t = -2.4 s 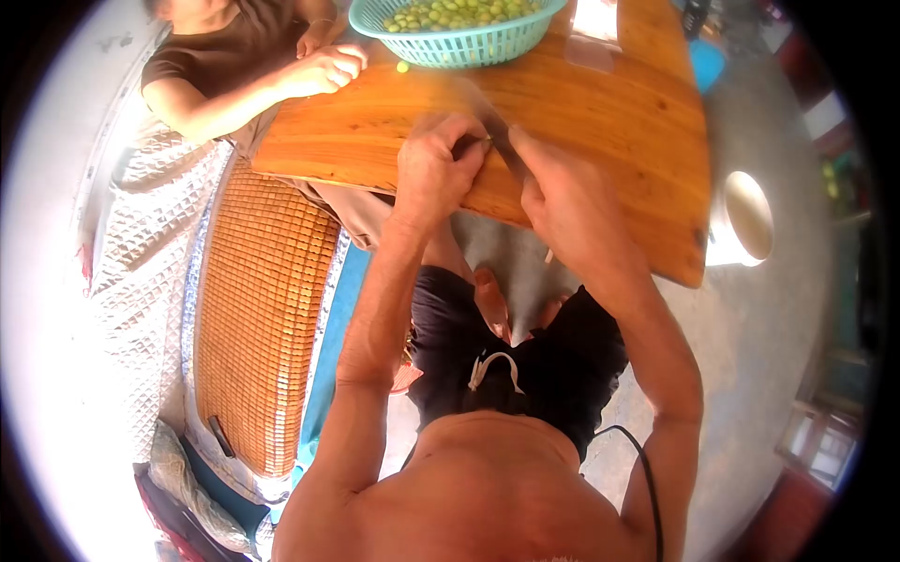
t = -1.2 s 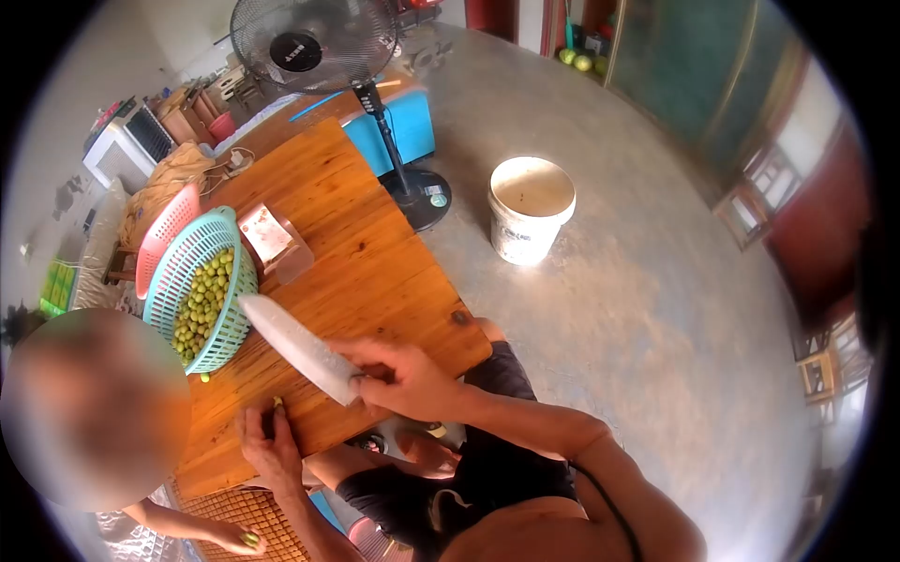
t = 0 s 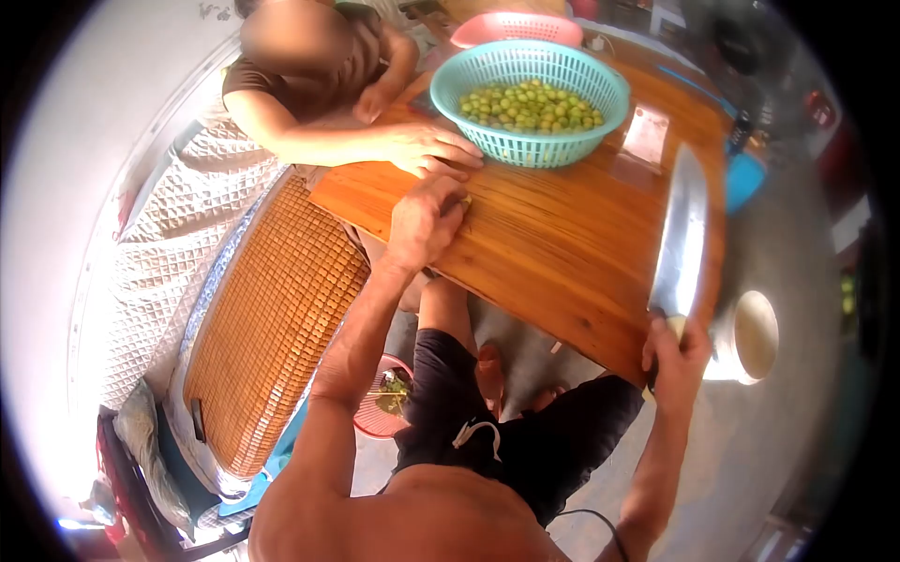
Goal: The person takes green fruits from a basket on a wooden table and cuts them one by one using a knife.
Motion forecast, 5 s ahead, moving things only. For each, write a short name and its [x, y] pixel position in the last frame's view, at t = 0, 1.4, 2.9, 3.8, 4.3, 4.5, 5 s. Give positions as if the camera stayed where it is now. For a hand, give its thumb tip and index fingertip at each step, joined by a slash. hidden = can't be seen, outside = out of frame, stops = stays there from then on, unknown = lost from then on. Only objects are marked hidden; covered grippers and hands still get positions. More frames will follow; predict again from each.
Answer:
large kitchen knife: [678, 267] [677, 266] [658, 272] [572, 293] [564, 291] [562, 289] [552, 275]
small green fruit: [465, 201] [452, 132] hidden hidden hidden hidden hidden
left hand: [461, 202]/[459, 192] [471, 83]/[466, 75] [534, 248]/[528, 238] [519, 250]/[525, 235] [515, 255]/[516, 243] [515, 252]/[520, 238] [520, 248]/[520, 235]
right hand: [661, 315]/[656, 311] [647, 320]/[649, 321] [649, 323]/[656, 307] [594, 325]/[591, 276] [587, 326]/[580, 273] [585, 326]/[577, 272] [580, 335]/[567, 276]

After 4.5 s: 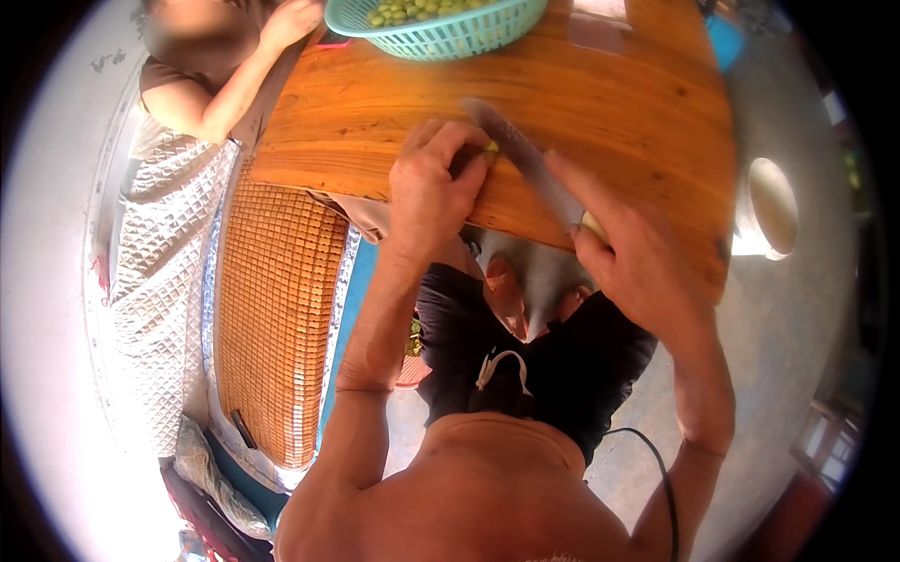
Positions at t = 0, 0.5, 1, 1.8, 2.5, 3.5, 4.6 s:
large kitchen knife: [548, 185] [530, 171] [518, 159] [507, 142] [510, 146] [664, 153] [669, 152]
small green fruit: [492, 146] [493, 144] [494, 144] [491, 145] [492, 142] [369, 51] hidden
left hand: [480, 154]/[481, 137] [484, 149]/[480, 134] [487, 150]/[486, 138] [484, 145]/[482, 134] [484, 145]/[481, 133] [374, 49]/[362, 50] outside
right hand: [589, 226]/[561, 160] [586, 238]/[550, 168] [575, 239]/[540, 169] [557, 207]/[530, 143] [555, 202]/[537, 134] [675, 214]/[687, 142] [676, 217]/[688, 146]

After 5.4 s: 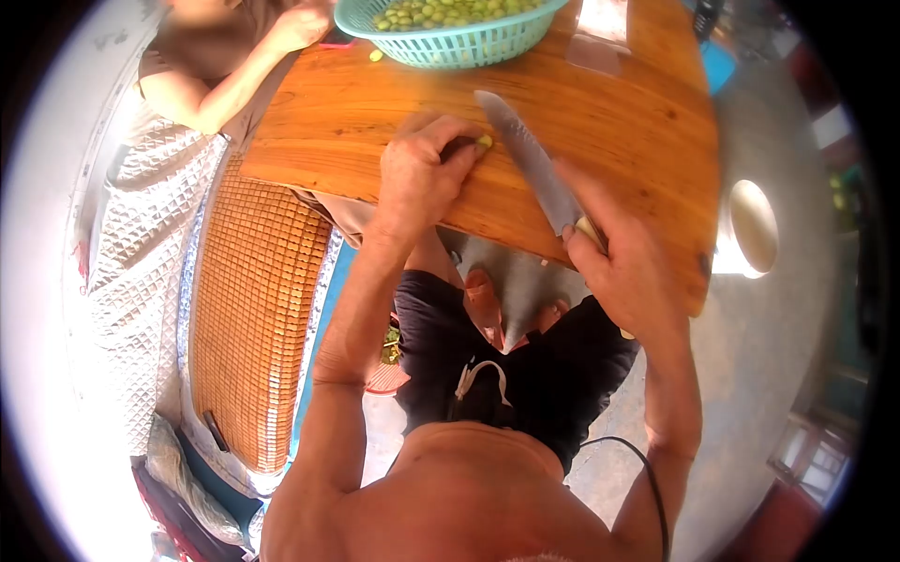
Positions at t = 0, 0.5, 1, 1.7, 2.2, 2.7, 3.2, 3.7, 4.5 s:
large kitchen knife: [550, 190] [533, 189] [508, 170] [497, 154] [494, 148] [582, 158] [659, 175] [680, 188] [663, 192]
left hand: [478, 145]/[474, 131] [473, 145]/[471, 131] [471, 148]/[472, 136] [475, 147]/[474, 139] [471, 146]/[470, 135] [410, 95]/[400, 86] [325, 40]/[326, 38] [487, 20]/[498, 14] [504, 10]/[507, 9]
right hand: [578, 227]/[567, 159] [562, 228]/[547, 168] [546, 223]/[520, 158] [536, 209]/[510, 149] [535, 204]/[515, 145] [657, 240]/[669, 184] [660, 232]/[680, 170] [674, 239]/[704, 170] [654, 239]/[688, 174]

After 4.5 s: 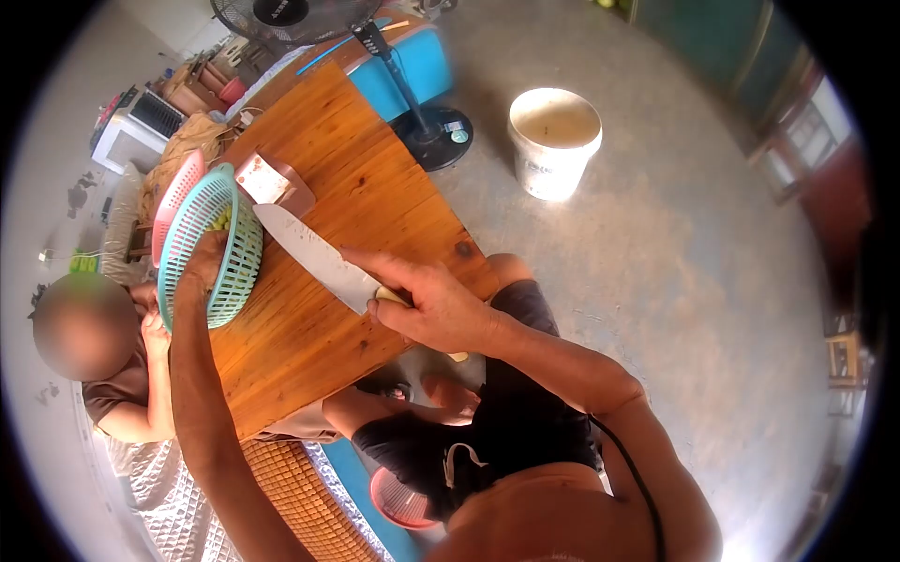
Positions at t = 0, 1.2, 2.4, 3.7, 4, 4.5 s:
large kitchen knife: [343, 280] [319, 340] [299, 346] [324, 284] [328, 281] [328, 295]
small green fruit: hidden [262, 361] [256, 366] [182, 361] stops
left hand: [233, 234]/[236, 229] [287, 343]/[276, 338] [287, 343]/[279, 336] [187, 269]/[182, 262] [229, 235]/[226, 228] [249, 331]/[244, 314]
right hand: [375, 305]/[345, 247] [352, 346]/[314, 321] [337, 348]/[294, 332] [357, 315]/[331, 265] [364, 311]/[338, 261] [363, 321]/[335, 276]

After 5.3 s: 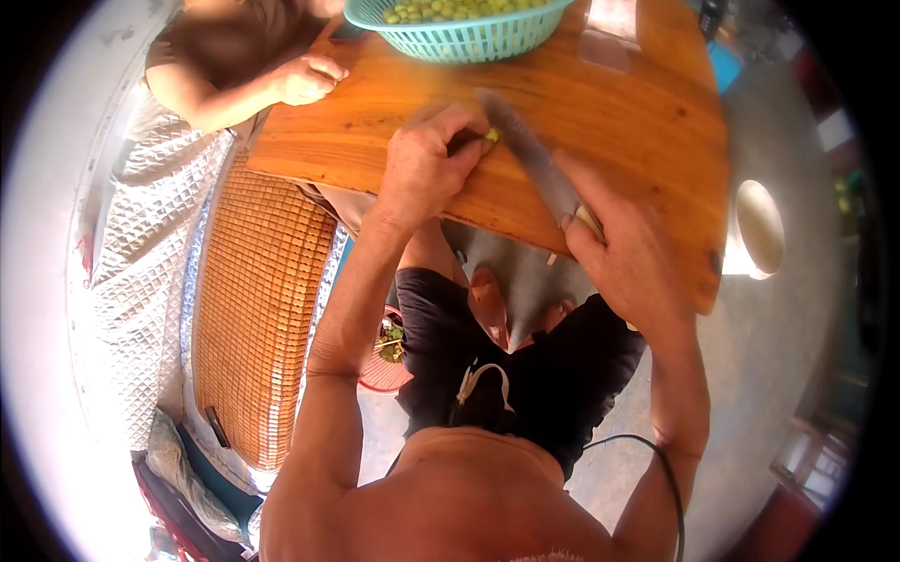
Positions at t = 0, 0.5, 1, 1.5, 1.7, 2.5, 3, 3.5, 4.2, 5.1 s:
large kitchen knife: [550, 183] [543, 184] [528, 170] [515, 156] [510, 147] [636, 162] [645, 162] [645, 165] [650, 165] [557, 178]
small green fruit: [491, 136] [491, 136] [490, 139] [490, 139] [489, 138] [388, 71] [389, 51] [366, 38] stops
small green fruit: hidden hidden hidden hidden hidden hidden hidden hidden outside [500, 139]
left hand: [482, 143]/[479, 131] [479, 139]/[478, 126] [481, 139]/[479, 127] [481, 139]/[480, 128] [481, 139]/[481, 128] [389, 74]/[378, 69] [383, 55]/[371, 49] outside outside [492, 144]/[487, 128]
right hand: [580, 216]/[565, 159] [574, 221]/[561, 163] [564, 210]/[548, 152] [548, 195]/[532, 139] [544, 187]/[526, 133] [648, 216]/[656, 157] [650, 217]/[664, 155] [649, 224]/[668, 164] [653, 221]/[670, 159] [581, 212]/[574, 162]

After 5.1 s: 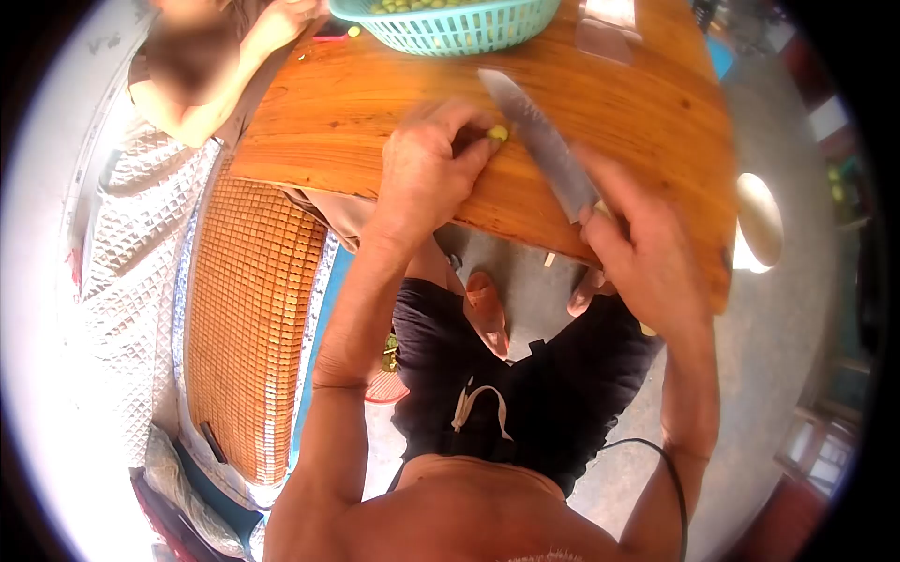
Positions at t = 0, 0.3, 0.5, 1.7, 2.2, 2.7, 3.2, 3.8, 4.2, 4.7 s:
large kitchen knife: [562, 174] [558, 185] [549, 180] [517, 142] [583, 151] [656, 158] [654, 159] [662, 161] stops
small green fruit: [498, 133] [496, 136] [497, 137] [496, 137] [495, 132] [433, 99] hidden hidden hidden hidden
left hand: [489, 139]/[483, 122] [487, 140]/[484, 123] [487, 141]/[484, 124] [486, 141]/[487, 125] [489, 141]/[479, 131] [431, 106]/[418, 98] [375, 52]/[364, 44] stops
right hand: [590, 210]/[580, 156] [595, 220]/[575, 162] [589, 217]/[568, 158] [555, 182]/[535, 126] [608, 201]/[606, 134] [673, 220]/[678, 155] [666, 223]/[673, 158] [675, 221]/[683, 159] stops

